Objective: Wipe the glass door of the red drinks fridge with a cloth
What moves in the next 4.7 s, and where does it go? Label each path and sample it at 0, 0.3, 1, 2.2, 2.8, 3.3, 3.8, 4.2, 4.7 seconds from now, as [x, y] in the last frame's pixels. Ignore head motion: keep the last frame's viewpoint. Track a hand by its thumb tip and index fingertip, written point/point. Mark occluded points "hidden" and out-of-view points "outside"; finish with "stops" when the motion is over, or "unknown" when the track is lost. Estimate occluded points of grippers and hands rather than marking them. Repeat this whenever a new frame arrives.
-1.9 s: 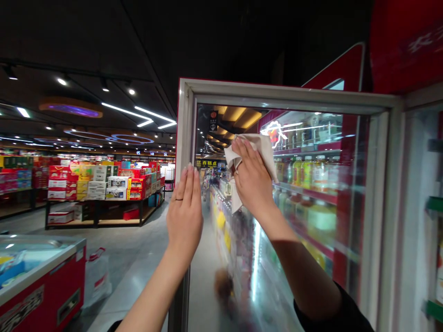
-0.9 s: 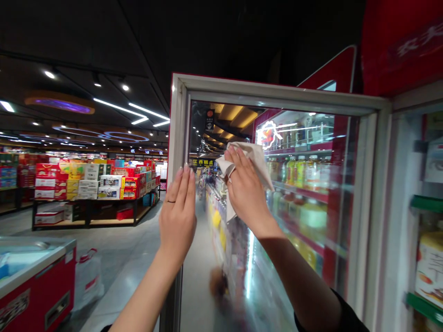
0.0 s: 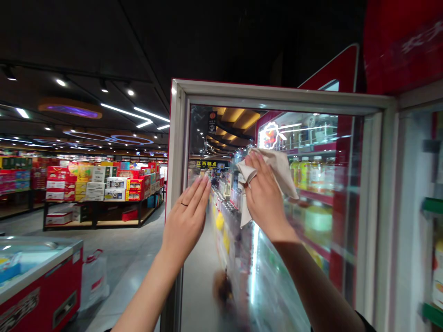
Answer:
white cleaning cloth: [270, 177] [259, 164] [255, 174] [287, 165] [302, 169] [310, 165] [309, 161] [304, 161] [307, 160]
glass fridge door with red trim: [274, 223] [272, 222] [268, 224] [273, 226] [269, 227] [273, 229] [269, 232] [265, 233] [264, 237]
left hand: [197, 203]/[212, 183] [197, 202]/[212, 183] [198, 202]/[212, 181] [219, 205]/[221, 177] [237, 208]/[223, 175] [237, 207]/[242, 177] [260, 207]/[255, 169] [258, 208]/[252, 171] [256, 208]/[254, 169]
right hand: [248, 179]/[242, 151] [247, 167]/[240, 140] [249, 175]/[239, 150] [272, 167]/[266, 142] [279, 169]/[273, 145] [286, 166]/[280, 143] [291, 160]/[288, 135] [289, 161]/[283, 137] [291, 159]/[284, 136]

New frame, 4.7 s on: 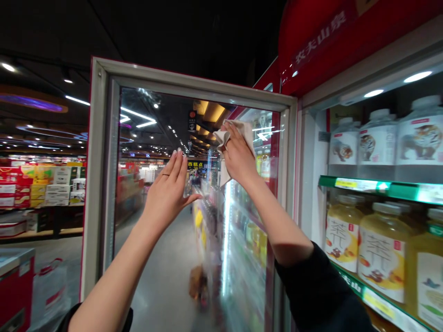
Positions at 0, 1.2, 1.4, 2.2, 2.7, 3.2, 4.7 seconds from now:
white cleaning cloth: [235, 148] [254, 165] [251, 154] [257, 167] [272, 168] [263, 163] [283, 145]
glass fridge door with red trim: [195, 214] [197, 208] [197, 209] [203, 211] [200, 209] [198, 207] [196, 198]
left hand: [196, 191]/[187, 154] [209, 194]/[202, 156] [207, 193]/[201, 156] [210, 193]/[199, 157] [218, 199]/[217, 163] stops
right hand: [222, 146]/[216, 126] [234, 163]/[234, 140] [238, 155]/[237, 134] [239, 169]/[238, 146] [249, 164]/[252, 142] [244, 161]/[241, 139] [271, 151]/[265, 126]

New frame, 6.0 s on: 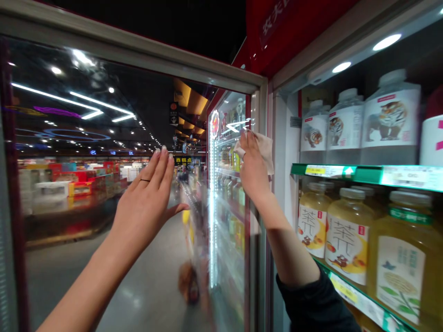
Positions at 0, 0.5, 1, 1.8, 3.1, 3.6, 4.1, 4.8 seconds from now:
white cleaning cloth: [257, 153] [257, 164] [253, 165] [223, 155] [212, 146] [191, 148] [171, 154] [168, 161]
glass fridge door with red trim: [141, 194] [138, 198] [149, 208] [143, 201] [133, 210] [135, 210] [128, 218] [117, 216]
left hand: [182, 197]/[172, 156] [181, 197]/[172, 154] [182, 198]/[175, 153] [184, 199]/[172, 152] [86, 195]/[71, 168] [94, 195]/[77, 169] [91, 196]/[82, 168] [44, 195]/[18, 160]
right hand: [248, 164]/[238, 133] [247, 175]/[234, 144] [242, 173]/[230, 143] [223, 169]/[203, 140] [204, 161]/[186, 132] [187, 165]/[164, 135] [169, 171]/[143, 142] [169, 176]/[139, 142]

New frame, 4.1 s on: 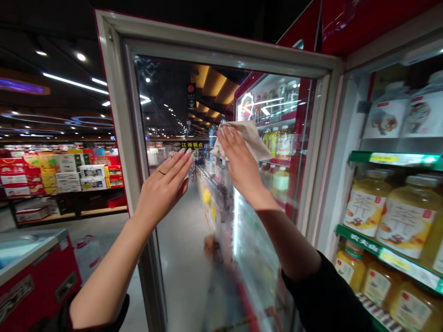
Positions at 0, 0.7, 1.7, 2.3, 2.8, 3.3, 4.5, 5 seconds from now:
white cleaning cloth: [242, 142] [243, 148] [204, 145] [185, 138] [181, 141] [180, 151] [181, 178] [199, 166]
glass fridge door with red trim: [224, 194] [226, 192] [228, 193] [226, 188] [224, 187] [226, 189] [226, 185] [233, 191]
left hand: [186, 177]/[196, 156] [163, 176]/[167, 150] [145, 192]/[147, 169] [143, 195]/[144, 172] [143, 194]/[141, 172] [145, 196]/[142, 175] [146, 201]/[144, 181] [153, 200]/[156, 182]
right hand: [238, 157]/[218, 131] [239, 161]/[219, 132] [207, 159]/[177, 133] [186, 155]/[152, 129] [181, 160]/[149, 135] [180, 168]/[148, 145] [184, 189]/[152, 171] [198, 177]/[171, 156]

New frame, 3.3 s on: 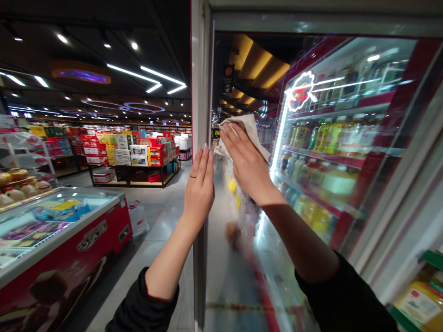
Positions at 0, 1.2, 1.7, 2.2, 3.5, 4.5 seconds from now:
white cleaning cloth: [242, 137] [238, 165] [259, 155] [271, 149] [302, 159] [320, 154]
glass fridge door with red trim: [298, 183] [295, 179] [302, 186] [300, 185] [297, 189] [290, 188]
left hand: [205, 177]/[212, 157] [205, 182]/[211, 164] [210, 182]/[222, 166] [220, 178]/[235, 160] [227, 182]/[244, 166] [238, 193]/[252, 172]
right hand: [238, 156]/[214, 130] [238, 176]/[214, 156] [253, 167]/[234, 143] [262, 163]/[245, 139] [293, 170]/[277, 143] [308, 168]/[302, 139]

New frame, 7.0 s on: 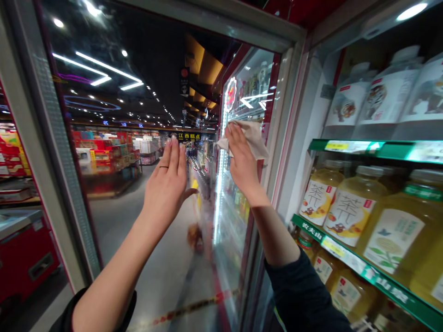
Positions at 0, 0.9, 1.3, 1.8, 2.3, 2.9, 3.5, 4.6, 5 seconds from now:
white cleaning cloth: [246, 140] [260, 139] [271, 141] [269, 150] [267, 157] [250, 164] [243, 170] [237, 160] [233, 166]
glass fridge door with red trim: [174, 172] [169, 168] [169, 166] stops
right hand: [239, 155]/[226, 125] [252, 150]/[244, 120] [262, 151]/[257, 121] [263, 162]/[256, 133] [260, 169]/[255, 143] [249, 175]/[239, 151] [243, 179]/[229, 157] [233, 173]/[218, 148] [232, 176]/[215, 153]

